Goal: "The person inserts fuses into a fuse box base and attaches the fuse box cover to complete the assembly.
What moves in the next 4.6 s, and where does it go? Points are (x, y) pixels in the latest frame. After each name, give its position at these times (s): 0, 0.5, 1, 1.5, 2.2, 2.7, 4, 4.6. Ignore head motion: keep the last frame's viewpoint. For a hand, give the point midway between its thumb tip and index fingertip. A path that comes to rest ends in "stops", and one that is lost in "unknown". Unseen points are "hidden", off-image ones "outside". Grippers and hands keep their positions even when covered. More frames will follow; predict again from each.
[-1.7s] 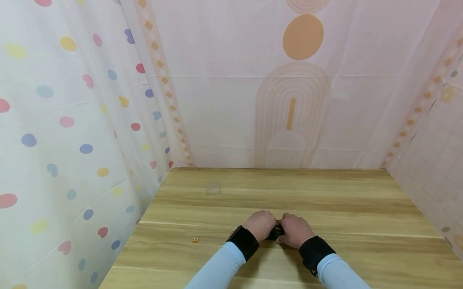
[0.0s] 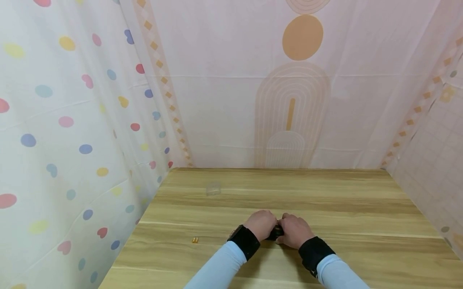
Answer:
left hand: (258, 227) (259, 228) (256, 228) (250, 227) (240, 225) (232, 223) (205, 219) (197, 225)
right hand: (267, 235) (267, 234) (266, 233) (268, 231) (272, 230) stops

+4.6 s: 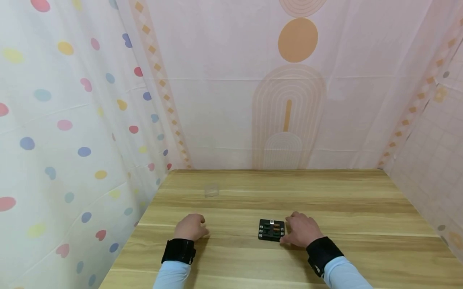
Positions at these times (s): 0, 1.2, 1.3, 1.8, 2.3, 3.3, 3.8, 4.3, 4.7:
left hand: (195, 226) (189, 235) (188, 237) (187, 238) (189, 236) (191, 235) (191, 233) (197, 228) (205, 223)

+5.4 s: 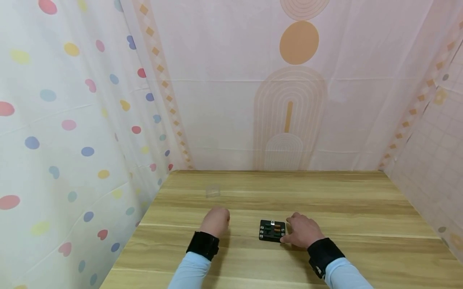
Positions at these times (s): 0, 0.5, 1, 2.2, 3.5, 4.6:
left hand: (215, 222) (220, 221) (229, 219) (246, 221) (255, 226) (256, 230)

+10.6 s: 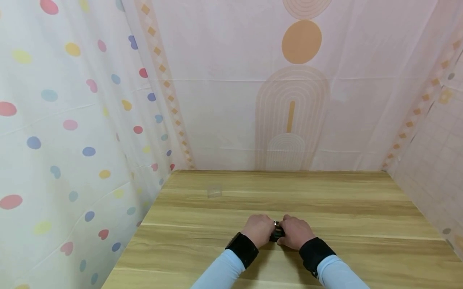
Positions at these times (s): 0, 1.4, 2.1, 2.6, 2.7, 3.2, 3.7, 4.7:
left hand: (257, 232) (256, 233) (242, 225) (226, 217) (224, 216) (216, 210) (215, 204) (215, 198)
right hand: (269, 235) (267, 231) (274, 231) (275, 231) stops

